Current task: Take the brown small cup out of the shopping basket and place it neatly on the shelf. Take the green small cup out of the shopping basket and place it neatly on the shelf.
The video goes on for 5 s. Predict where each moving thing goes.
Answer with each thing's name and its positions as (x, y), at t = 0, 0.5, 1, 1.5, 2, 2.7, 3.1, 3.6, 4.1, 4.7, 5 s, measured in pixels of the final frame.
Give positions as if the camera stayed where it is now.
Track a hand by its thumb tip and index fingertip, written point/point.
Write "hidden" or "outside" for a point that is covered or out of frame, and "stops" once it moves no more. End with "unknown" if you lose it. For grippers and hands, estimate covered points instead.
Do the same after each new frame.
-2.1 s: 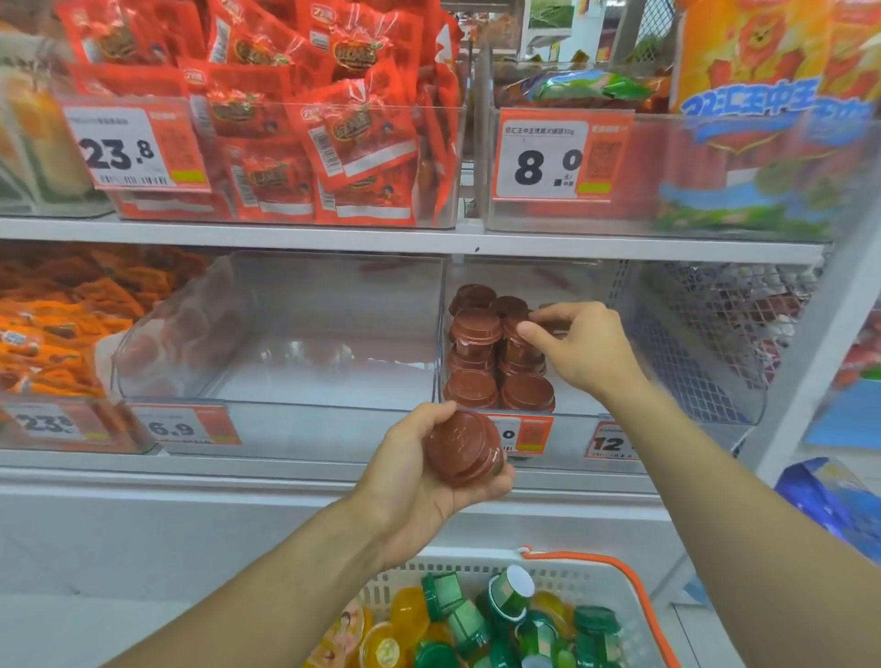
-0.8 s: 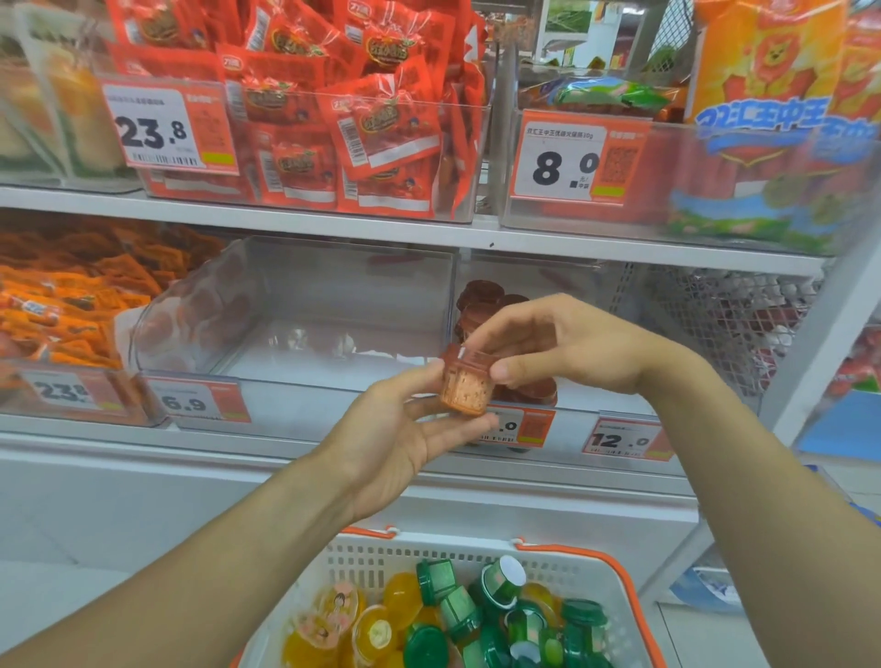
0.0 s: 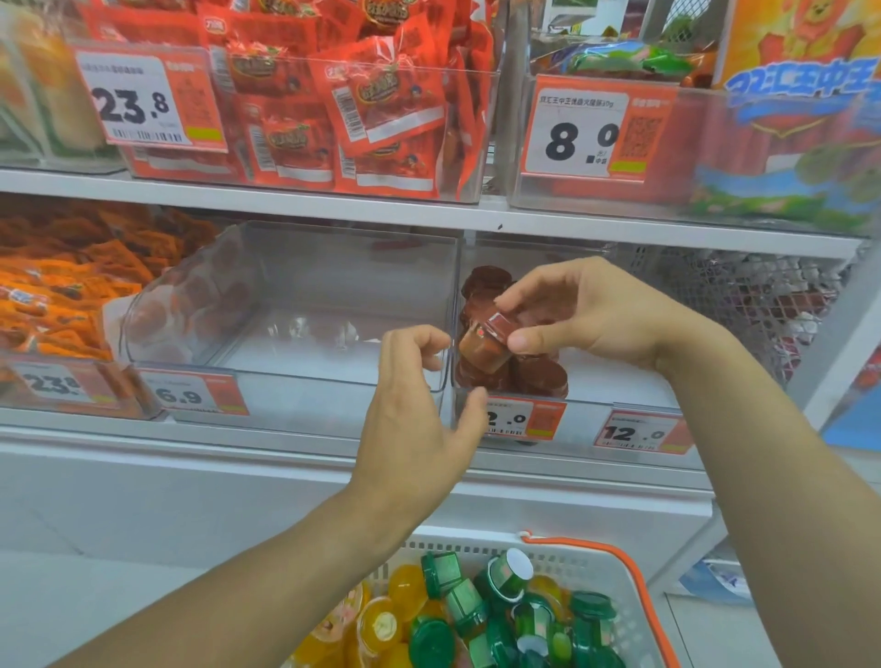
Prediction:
brown small cup: hidden hidden hidden outside outside (500, 475) (563, 381) (554, 336) (555, 356) (545, 355) (546, 352)
left hand: (484, 391)/(450, 343) (451, 400)/(433, 368) (458, 489)/(471, 490) outside outside (494, 479)/(491, 467) (544, 373)/(609, 385) (543, 322)/(592, 381) (534, 415)/(543, 434) (525, 432)/(536, 451) (524, 445)/(535, 462)
right hand: (512, 352)/(504, 317) (489, 359)/(482, 334) (475, 371)/(489, 366) outside outside (523, 419)/(521, 464) (608, 361)/(559, 352) (594, 317)/(556, 306) (566, 349)/(568, 337) (566, 352)/(560, 333) (581, 340)/(569, 316)

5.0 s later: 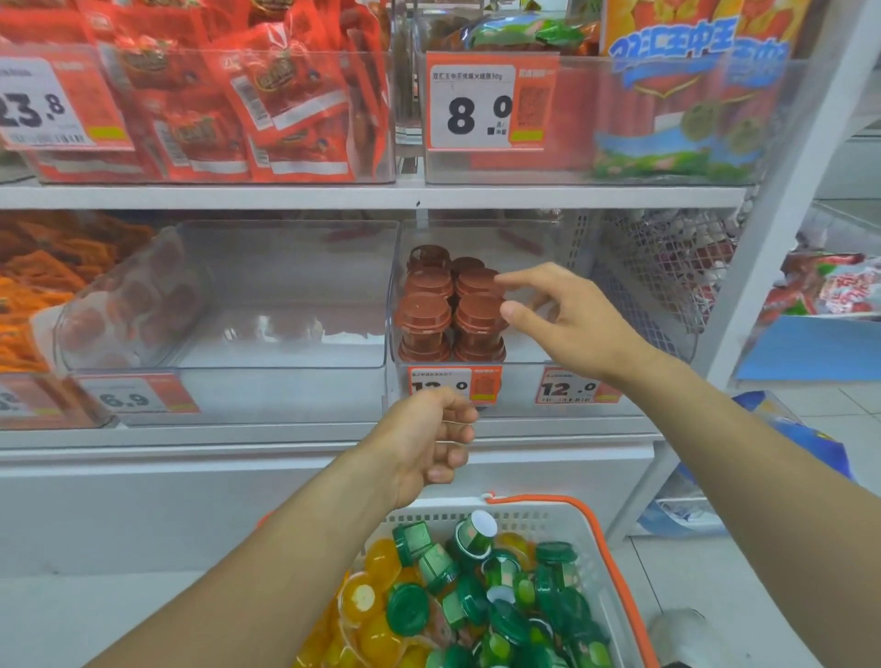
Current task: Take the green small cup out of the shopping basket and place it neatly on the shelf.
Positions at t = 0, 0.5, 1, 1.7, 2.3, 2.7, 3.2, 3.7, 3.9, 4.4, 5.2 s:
green small cup: (474, 534) (474, 534) (474, 534) (489, 555) (542, 527) (554, 463) (629, 376) (536, 365) (523, 385) stops
green small cup: (413, 541) (413, 541) (413, 541) (413, 541) (413, 541) (413, 541) (413, 541) (413, 541) (413, 541) (490, 546) (556, 442)
left hand: (463, 409)/(473, 423) (422, 554)/(403, 539) (416, 550)/(391, 536) (321, 574)/(261, 567) (419, 554)/(364, 518) (573, 492)/(543, 449) (611, 366)/(630, 413) (505, 514)/(485, 528) (505, 547)/(488, 530) (499, 550)/(485, 526) (568, 389)/(589, 439)
right hand: (506, 305)/(496, 284) (496, 564)/(492, 540) (465, 550)/(480, 515) (490, 570)/(496, 521) (542, 518)/(548, 510) (573, 444)/(550, 476) (614, 335)/(604, 371) (504, 354)/(532, 355) (499, 373)/(516, 368) (510, 373)/(528, 372) (580, 399)/(560, 386)

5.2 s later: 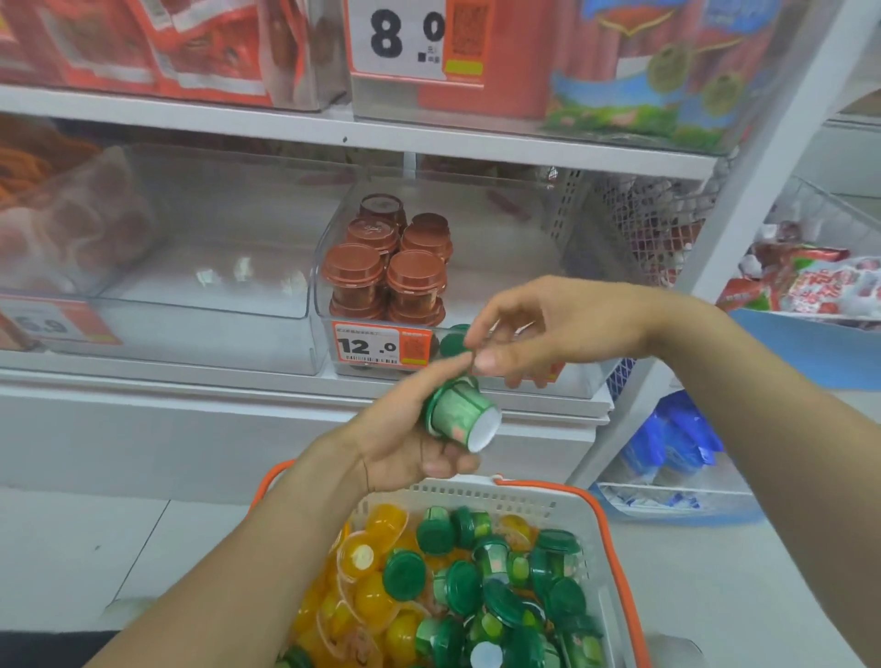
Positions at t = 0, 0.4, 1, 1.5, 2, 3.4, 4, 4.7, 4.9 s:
green small cup: (461, 415) (496, 313) (490, 293) (484, 297) (466, 316) stops
green small cup: (436, 532) (436, 532) (436, 532) (436, 532) (436, 532) (401, 505) (457, 442) (460, 359) (448, 378)
green small cup: hidden hidden hidden hidden hidden (498, 592) (516, 400) (499, 312) (502, 274)
left hand: (482, 361)/(499, 414) (476, 297)/(519, 312) (493, 249)/(514, 285) (482, 370)/(483, 399) (451, 371)/(452, 377) (424, 477)/(429, 500) (505, 391)/(511, 425) (513, 354)/(479, 311) (489, 344)/(466, 346)
right hand: (477, 371)/(472, 357) (515, 308)/(487, 282) (490, 293)/(481, 261) (461, 294)/(490, 280) (473, 316)/(472, 300) (490, 625)/(485, 569) (505, 345)/(492, 406) (521, 300)/(502, 295) (521, 273)/(519, 266)

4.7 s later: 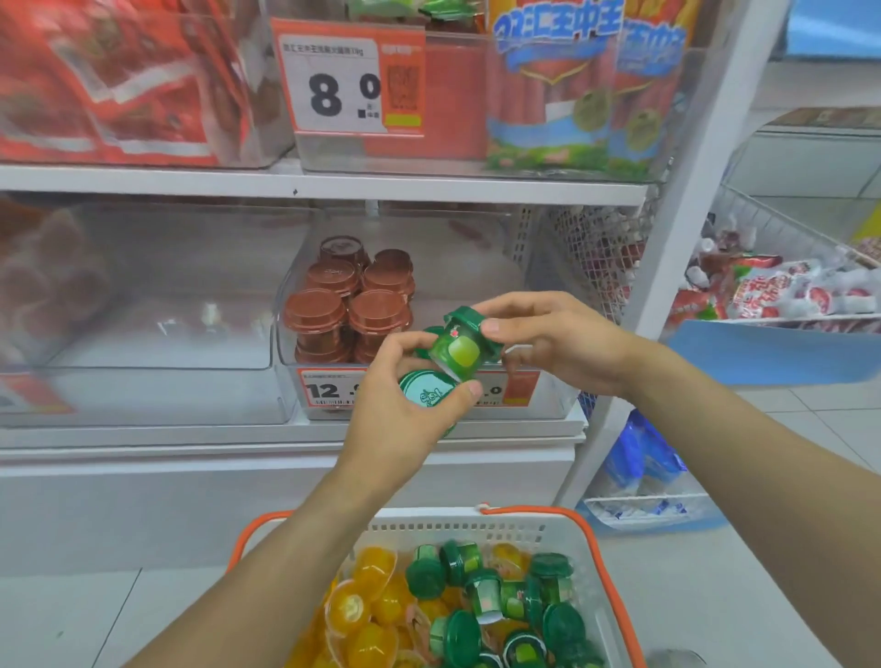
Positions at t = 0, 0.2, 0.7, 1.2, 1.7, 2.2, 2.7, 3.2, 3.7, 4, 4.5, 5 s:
green small cup: (428, 395) (419, 414) (409, 427) (416, 431) (467, 409) (458, 275) (438, 287) (432, 291) stops
green small cup: (463, 346) (463, 307) (436, 312) stops
green small cup: hidden hidden hidden hidden hidden hidden hidden hidden (454, 636) (456, 641) (457, 574) (506, 430)
green small cup: hidden hidden hidden hidden hidden hidden hidden hidden outside outside outside (468, 619)
left hand: (480, 386)/(443, 346) (456, 377)/(436, 380) (438, 391)/(431, 399) (419, 390)/(431, 398) (469, 367)/(492, 375) (424, 395)/(437, 405) (407, 412)/(423, 421) (403, 437)/(416, 447) (431, 663)/(419, 624) outside/(426, 650) outside (477, 593)/(473, 605)
right hand: (482, 332)/(465, 328) (481, 305)/(479, 297) (434, 316)/(438, 302) (443, 298)/(441, 289) (477, 380)/(462, 368) (466, 261)/(476, 267) (429, 282)/(449, 289) (460, 265)/(453, 250) (446, 449)/(466, 467) outside/(454, 606) (452, 558)/(453, 559) (520, 410)/(469, 438)

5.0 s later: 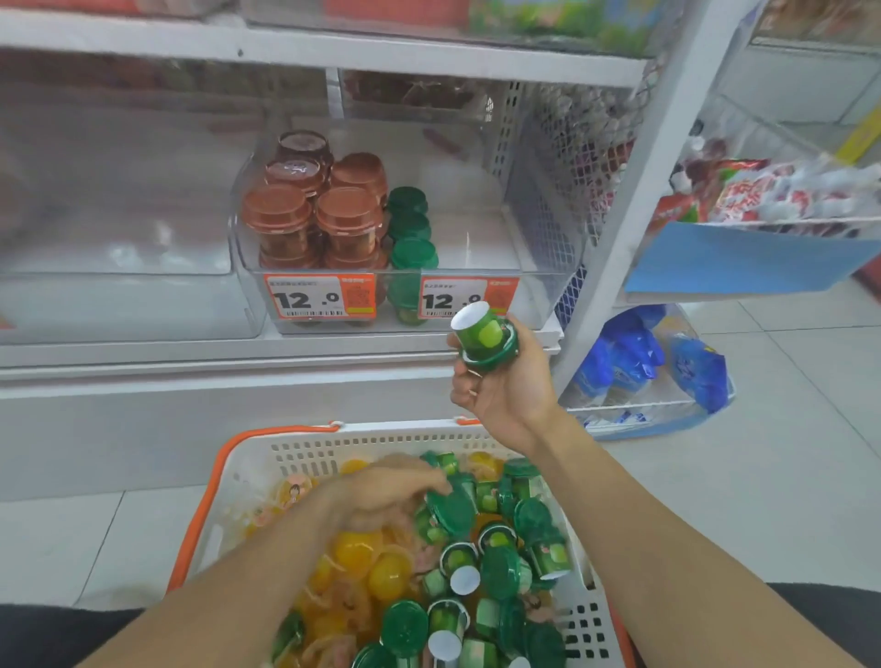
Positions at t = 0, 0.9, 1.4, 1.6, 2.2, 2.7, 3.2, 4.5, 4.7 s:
green small cup: (485, 337) (486, 265) (483, 234) (476, 261) (463, 284) (462, 291) stops
green small cup: (447, 510) (451, 341) (434, 338) (431, 360) (430, 360) (430, 294) (458, 208) (462, 255) (462, 255)
left hand: (456, 487)/(452, 499) (464, 243)/(519, 288) (432, 286)/(449, 312) (429, 312)/(444, 333) (425, 314)/(448, 324) (423, 244)/(458, 255) (428, 298)/(441, 318) (406, 471)/(403, 442) (401, 495)/(402, 468)
right hand: (499, 318)/(448, 344) (483, 212)/(493, 249) (473, 226)/(486, 194) (457, 261)/(463, 244) (461, 274)/(454, 268) (436, 255)/(421, 262) (459, 193)/(467, 193) (433, 240)/(428, 249) (411, 375)/(407, 375)

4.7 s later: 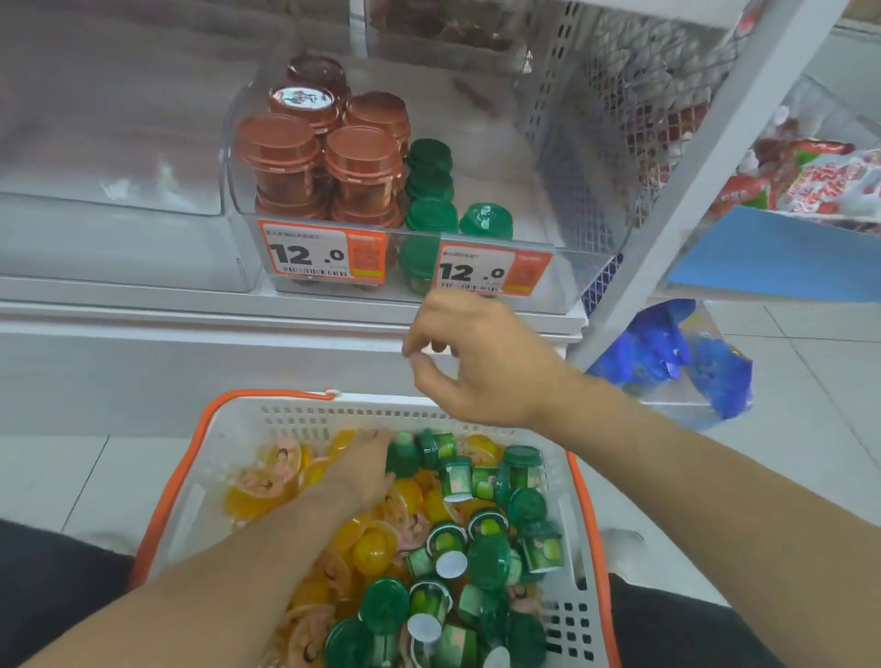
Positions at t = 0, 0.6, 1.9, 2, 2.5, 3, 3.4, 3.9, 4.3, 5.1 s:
green small cup: (436, 448) (420, 440) (388, 291) (395, 289) (501, 146) (477, 189) stops
green small cup: (402, 455) (374, 477) (351, 369) (357, 372) (395, 405) (413, 391) (409, 376) (471, 322) (467, 305) (471, 160)
left hand: (393, 474)/(397, 446) (364, 472)/(378, 469) (369, 255)/(418, 357) (374, 254)/(425, 359) (424, 347)/(441, 402) (428, 342)/(448, 388) (420, 327)/(439, 369) (464, 287)/(490, 307) (452, 214)/(492, 270) (406, 285)/(432, 303)
right hand: (418, 355)/(414, 354) (412, 437)/(422, 432) (398, 249)/(373, 247) (400, 244)/(382, 251) (498, 111)/(518, 134) (452, 184)/(491, 195) (465, 189)/(499, 189) (449, 245)/(448, 249) (471, 273)/(448, 231) (455, 145)/(480, 162)

